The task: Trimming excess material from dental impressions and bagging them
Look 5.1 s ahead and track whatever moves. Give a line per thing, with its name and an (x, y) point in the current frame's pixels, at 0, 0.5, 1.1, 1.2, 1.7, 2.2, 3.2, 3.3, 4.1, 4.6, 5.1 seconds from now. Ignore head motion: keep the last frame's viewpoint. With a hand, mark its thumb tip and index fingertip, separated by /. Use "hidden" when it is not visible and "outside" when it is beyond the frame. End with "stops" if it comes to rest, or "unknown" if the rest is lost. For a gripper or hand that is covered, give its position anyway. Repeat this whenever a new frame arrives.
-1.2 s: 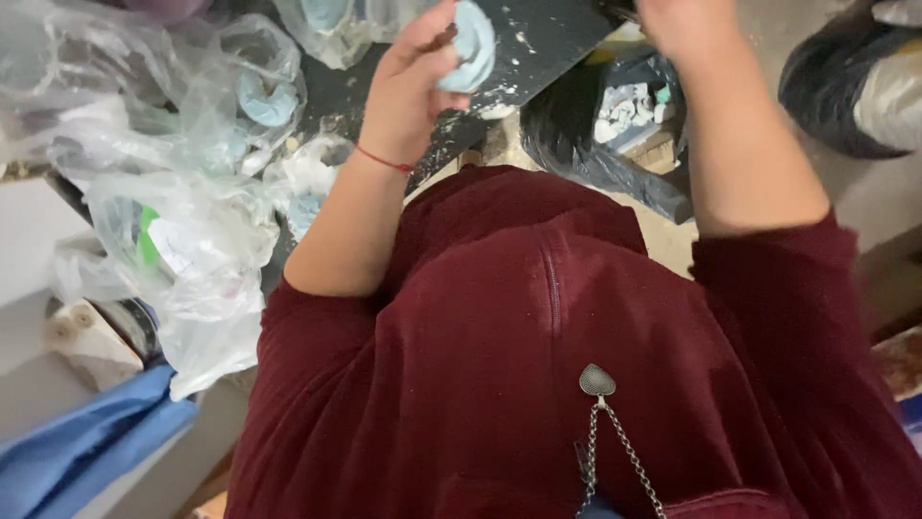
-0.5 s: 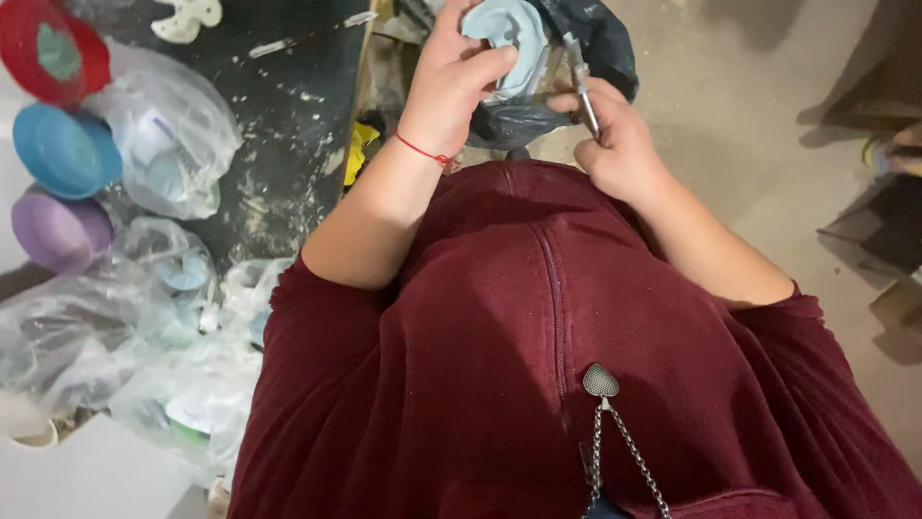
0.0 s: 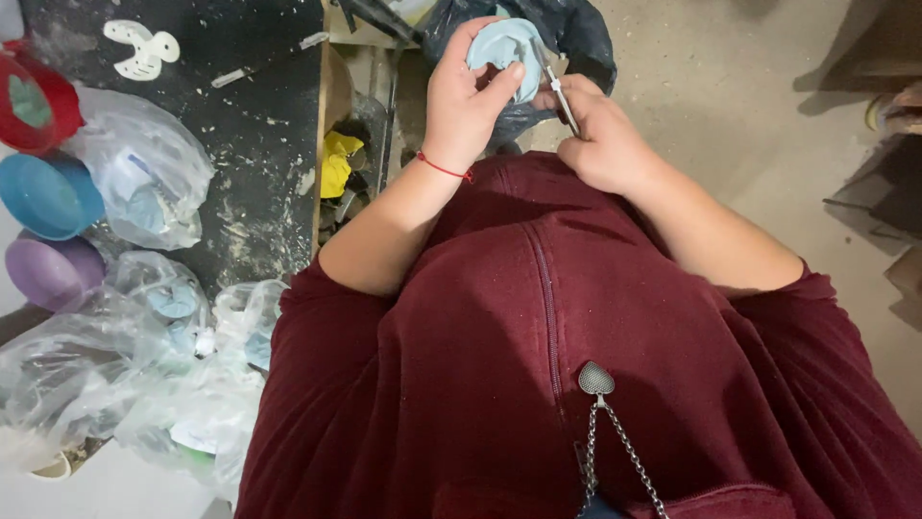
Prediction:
light blue dental impression: (509, 55) (489, 52) (486, 63) (484, 64) (489, 90) (484, 111) (476, 44) (482, 48) (481, 44) (482, 43) (484, 52)
metal scissors: (558, 89) (540, 79) (532, 76) (533, 78) (532, 85) (527, 94) (552, 49) (552, 50) (534, 63) (541, 68) (542, 63)
left hand: (518, 66)/(505, 25) (501, 69)/(486, 34) (498, 80)/(493, 42) (497, 80)/(493, 41) (494, 104)/(497, 62) (488, 127)/(486, 97) (497, 63)/(471, 14) (505, 66)/(486, 15) (506, 55)/(488, 15) (501, 53)/(485, 13) (503, 62)/(492, 24)
right hand: (573, 144)/(535, 103) (566, 129)/(528, 103) (561, 126)/(517, 99) (565, 125)/(522, 106) (567, 125)/(526, 112) (575, 121)/(541, 129) (538, 105)/(519, 66) (546, 97)/(521, 56) (553, 124)/(520, 70) (559, 122)/(532, 58) (572, 114)/(541, 86)

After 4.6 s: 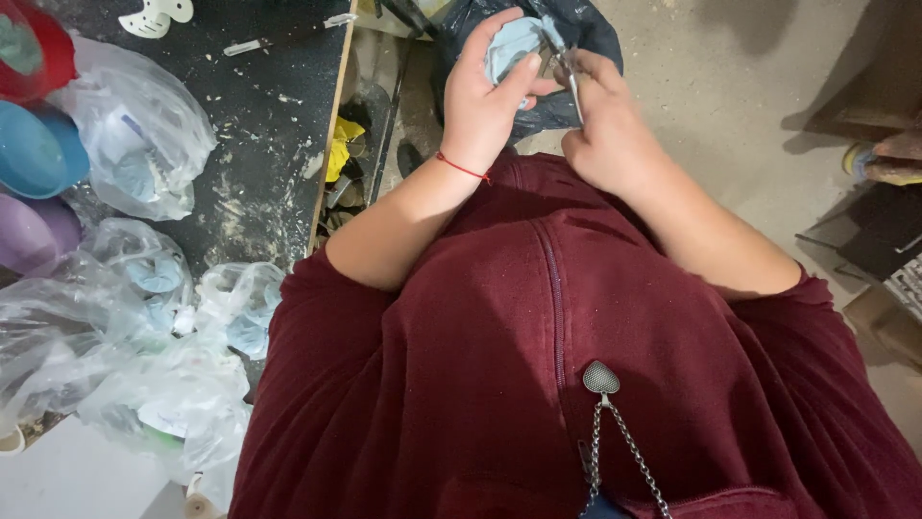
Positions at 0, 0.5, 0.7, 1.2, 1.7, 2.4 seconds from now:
light blue dental impression: (517, 46) (517, 55) (509, 58) (519, 73) (509, 71) (511, 77)
left hand: (535, 58)/(524, 16) (536, 68)/(530, 28) (531, 72)/(525, 32) (523, 95)/(522, 60) (521, 94)/(511, 59) (521, 99)/(515, 91)
right hand: (580, 133)/(562, 67) (594, 127)/(566, 96) (599, 129)/(575, 111) (615, 132)/(585, 93) (607, 130)/(586, 105) (601, 135)/(571, 128)

